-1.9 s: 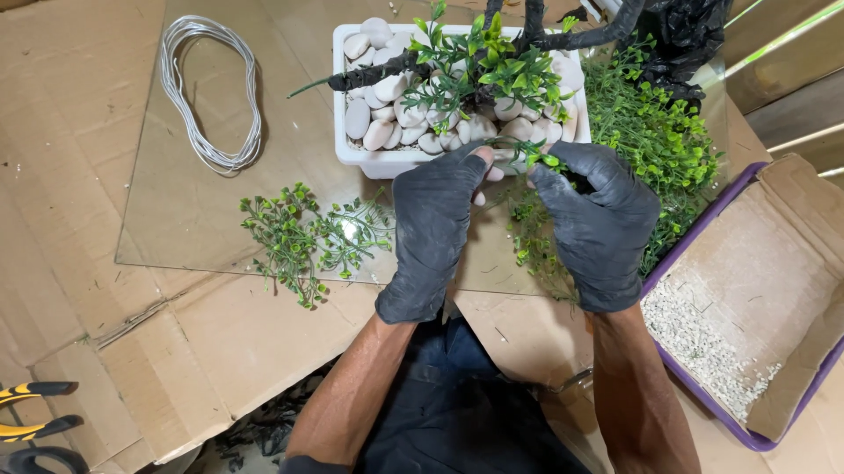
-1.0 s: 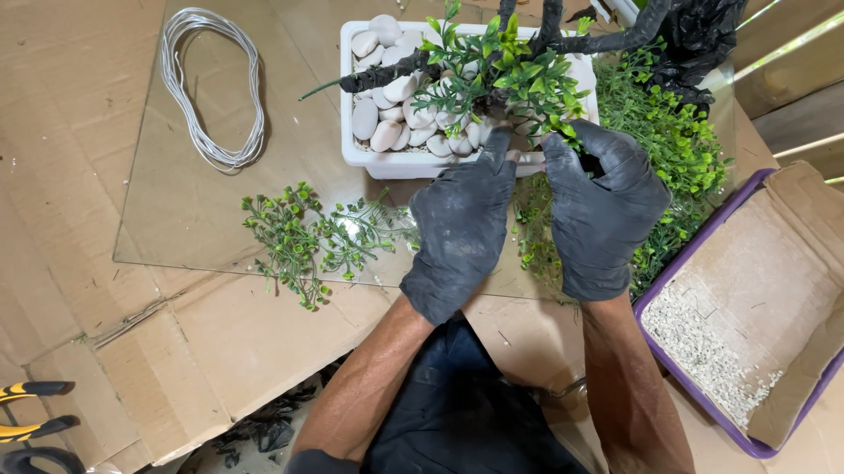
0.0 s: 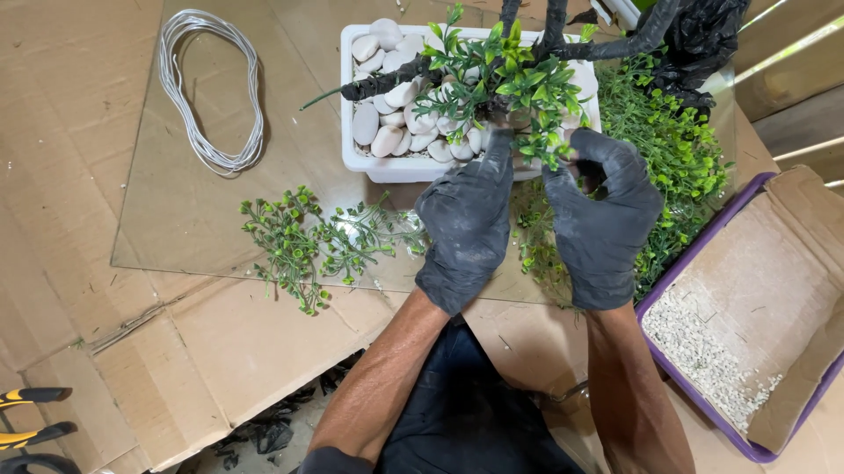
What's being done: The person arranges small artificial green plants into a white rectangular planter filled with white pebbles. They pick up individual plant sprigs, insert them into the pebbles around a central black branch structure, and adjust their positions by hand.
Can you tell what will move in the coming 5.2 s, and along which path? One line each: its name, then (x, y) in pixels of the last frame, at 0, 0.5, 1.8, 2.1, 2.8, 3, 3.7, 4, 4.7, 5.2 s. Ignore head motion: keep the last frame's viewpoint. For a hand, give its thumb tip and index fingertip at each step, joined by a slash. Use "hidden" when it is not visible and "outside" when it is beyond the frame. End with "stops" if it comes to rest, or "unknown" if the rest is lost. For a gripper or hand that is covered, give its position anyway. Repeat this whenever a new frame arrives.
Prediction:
artificial green leafy sprig: (542, 132) (525, 126) (522, 98) (520, 100) (514, 97) (510, 95) stops
left hand: (501, 150)/(482, 165) (435, 191)/(480, 152) (480, 142)/(468, 129) (482, 148)/(466, 130) (470, 143)/(459, 128) (466, 145)/(456, 127) (472, 140)/(456, 124) (467, 138)/(469, 137) (461, 142)/(451, 120) (477, 134)/(464, 120)
right hand: (552, 160)/(572, 137) (532, 153)/(542, 150) (536, 124)/(546, 146) (537, 128)/(559, 158) (524, 120)/(531, 122) (526, 122)/(536, 113) (533, 127)/(544, 120) (543, 127)/(548, 136) (522, 125)/(534, 108) (534, 121)/(536, 119)

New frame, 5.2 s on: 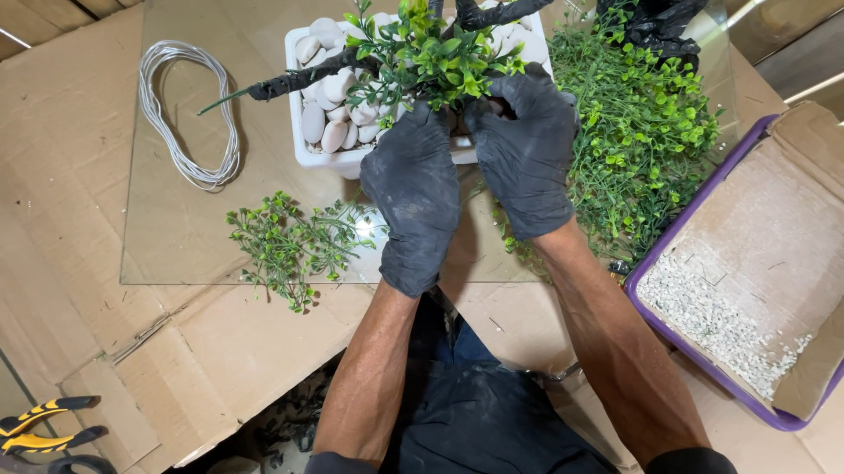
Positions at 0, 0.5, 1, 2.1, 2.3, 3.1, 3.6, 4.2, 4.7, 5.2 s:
artificial green leafy sprig: (455, 79) (456, 80) (457, 80) (455, 77) (454, 78) (452, 80) (460, 83) (480, 91) stops
left hand: (434, 122)/(419, 110) (433, 123)/(423, 110) (434, 123)/(424, 112) (427, 127)/(425, 114) (430, 124)/(424, 111) (433, 127)/(417, 112) (441, 128)/(431, 115) (495, 158)/(471, 142) (483, 162)/(467, 133) (482, 218)/(476, 191)
right hand: (484, 101)/(486, 99) (480, 106)/(486, 115) (471, 107)/(481, 76) (484, 100)/(486, 80) (492, 104)/(490, 79) (463, 111)/(477, 79) (491, 107)/(489, 112) (546, 141)/(558, 122) (582, 197)/(594, 182) (653, 218)/(659, 204)

